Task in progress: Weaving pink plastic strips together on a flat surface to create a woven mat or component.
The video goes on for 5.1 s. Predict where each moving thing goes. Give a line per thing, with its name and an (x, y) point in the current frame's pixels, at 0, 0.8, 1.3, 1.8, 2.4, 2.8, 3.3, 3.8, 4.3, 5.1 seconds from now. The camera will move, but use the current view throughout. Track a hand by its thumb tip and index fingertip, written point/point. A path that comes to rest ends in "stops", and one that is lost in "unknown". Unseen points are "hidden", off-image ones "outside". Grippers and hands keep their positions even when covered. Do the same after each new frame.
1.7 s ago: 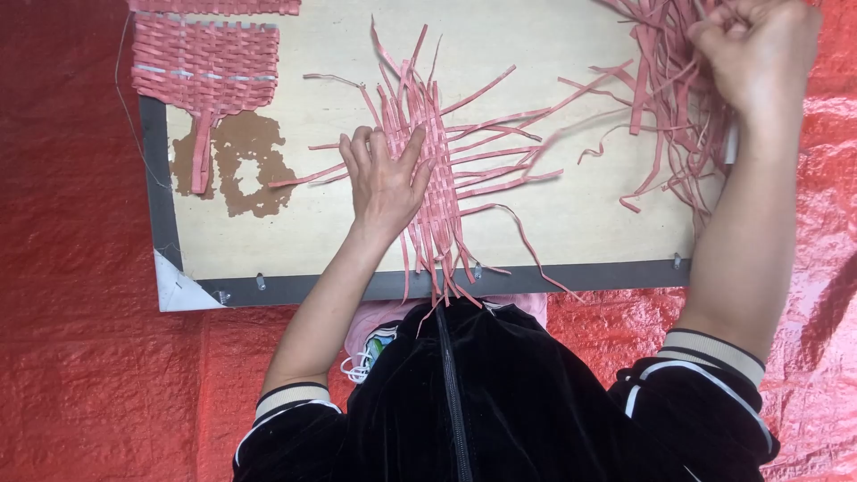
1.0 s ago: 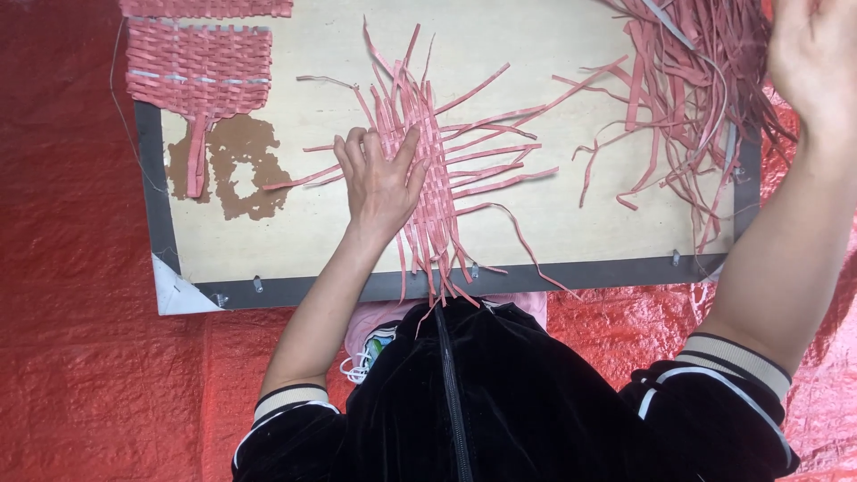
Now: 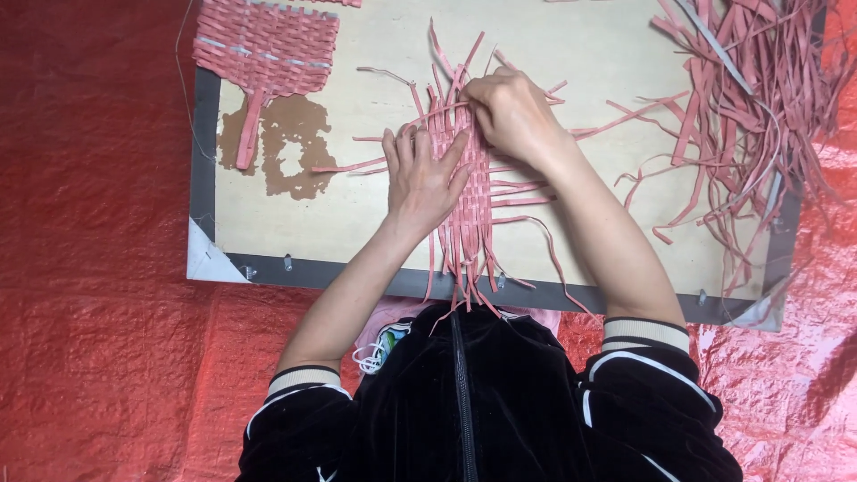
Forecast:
pink plastic strip: (463, 103) (473, 93) (487, 77) (483, 89) (478, 93) (482, 100) (482, 106) (480, 123) (483, 105) (487, 97)
right hand: (482, 105)/(472, 101) (489, 98)/(478, 94) (506, 84)/(498, 82) (493, 105)/(490, 104) (488, 105)/(485, 100) (493, 116)/(490, 111) (490, 111)/(500, 109) (491, 131)/(497, 133) (486, 115)/(485, 91) (485, 119)/(470, 78)

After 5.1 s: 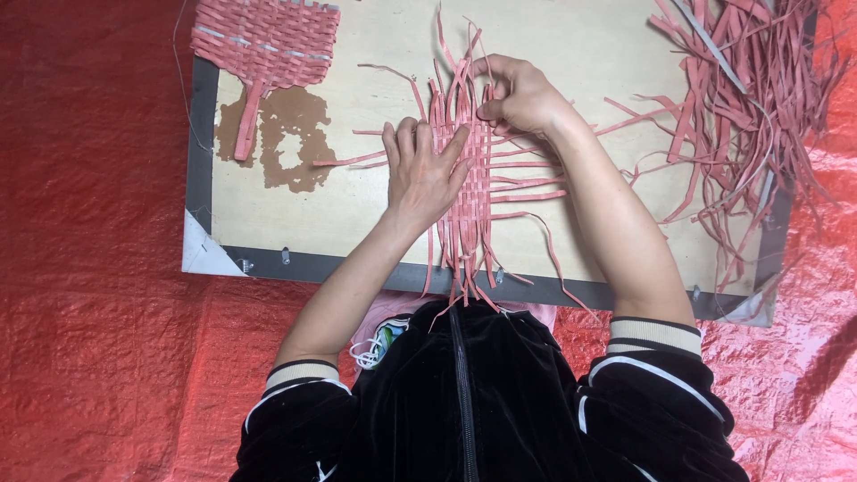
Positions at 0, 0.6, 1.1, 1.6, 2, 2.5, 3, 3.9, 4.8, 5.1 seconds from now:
pink plastic strip: (487, 94) (479, 108) (469, 136) (475, 125) (476, 129) (470, 111) (472, 103) (466, 101) (467, 99) (470, 118)
left hand: (469, 156)/(464, 123) (467, 157)/(462, 125) (469, 156)/(459, 118) (468, 158)/(459, 126) (470, 157)/(466, 131) (463, 159)/(473, 134) (465, 160)/(475, 134) (462, 164)/(471, 140) stops
right hand: (486, 116)/(471, 74) (479, 124)/(479, 117) (483, 140)/(473, 136) (481, 126)/(476, 129) (481, 129)/(473, 125) (485, 122)/(471, 104) (482, 116)/(471, 96) (477, 113)/(468, 98) (477, 107)/(475, 102) (484, 138)/(472, 123)

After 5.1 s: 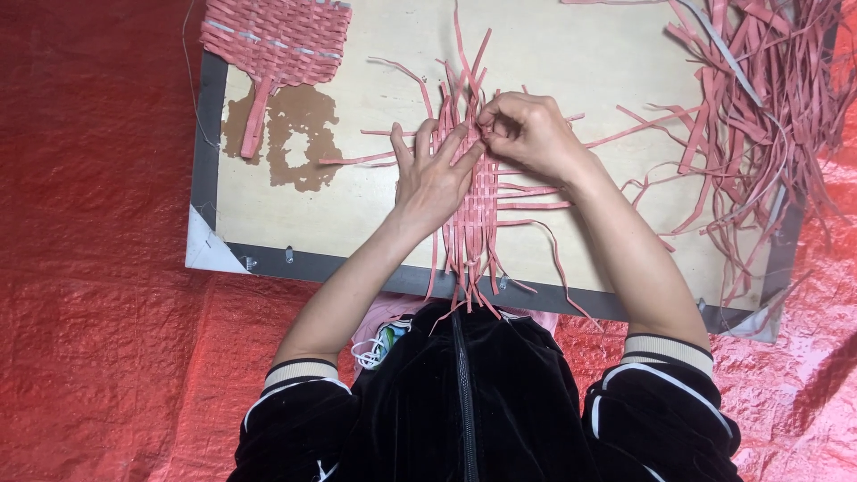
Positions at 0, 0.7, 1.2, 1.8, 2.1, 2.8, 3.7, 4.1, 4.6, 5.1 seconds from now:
pink plastic strip: (481, 118) (490, 138) (502, 105) (477, 101) (470, 99) (479, 88) (490, 86) (499, 124) (514, 159) (513, 125)
right hand: (494, 139)/(483, 123) (512, 155)/(491, 139) (521, 109)/(498, 95) (496, 105)/(480, 101) (484, 103)/(476, 102) (494, 91)/(487, 88) (479, 98)/(474, 73) (487, 124)/(479, 87) (499, 146)/(505, 156) (495, 143)/(497, 86)

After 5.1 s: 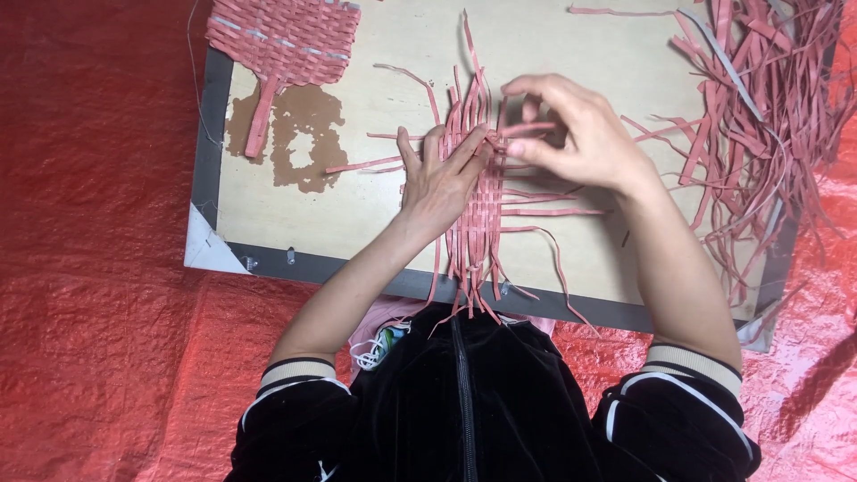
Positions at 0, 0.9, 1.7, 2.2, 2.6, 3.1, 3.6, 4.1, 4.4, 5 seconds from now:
pink plastic strip: (525, 129) (476, 85) (471, 84) (503, 106) (526, 109) (511, 144) (495, 114) (469, 109) (489, 113) (489, 115)
right hand: (507, 146)/(510, 89) (473, 102)/(475, 94) (470, 105)/(476, 88) (499, 117)/(492, 110) (523, 125)/(507, 123) (522, 149)/(512, 152) (488, 121)/(470, 111) (467, 115)/(463, 97) (479, 126)/(472, 119) (485, 116)/(482, 120)

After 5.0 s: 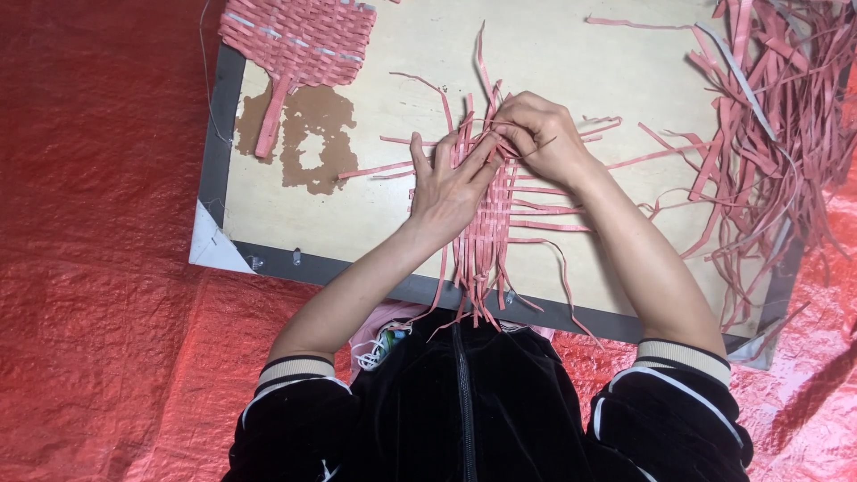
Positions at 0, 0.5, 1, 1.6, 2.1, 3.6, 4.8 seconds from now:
pink plastic strip: (499, 125) (504, 127) (511, 135) (512, 139) (488, 126) (470, 131) (506, 141)
right hand: (495, 125)/(492, 129) (499, 127)/(496, 130) (496, 139)/(493, 136) (523, 132)/(500, 136) (490, 128)/(483, 119) (479, 132)/(472, 123) (511, 142)/(515, 148)

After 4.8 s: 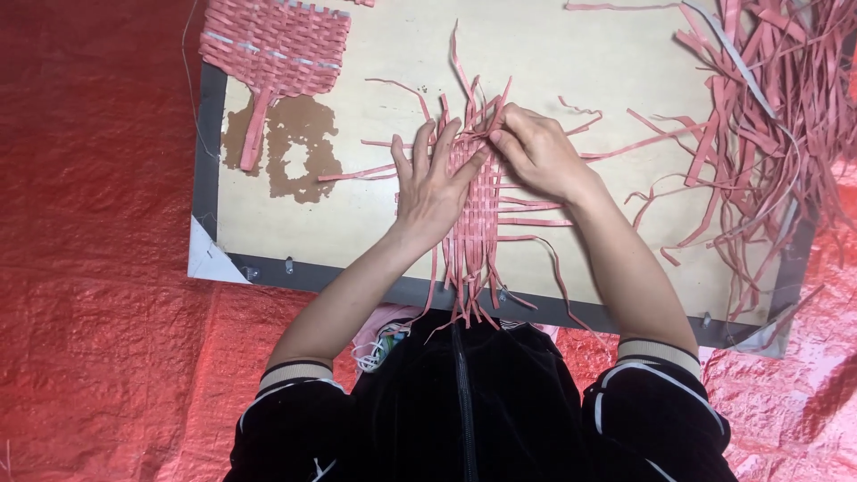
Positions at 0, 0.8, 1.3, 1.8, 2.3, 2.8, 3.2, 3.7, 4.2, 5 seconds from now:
pink plastic strip: (489, 133) (493, 131) (496, 131) (497, 131) (488, 136) (479, 142) (483, 145) (497, 116) (471, 119) (452, 134)
right hand: (493, 133)/(499, 139) (491, 124)/(484, 127) (502, 125)/(495, 130) (504, 121)/(495, 120) (492, 135)/(484, 136) (484, 144)/(484, 144) (487, 141)/(486, 145) (503, 108)/(501, 114) (476, 118)/(471, 120) (457, 133)/(455, 127)

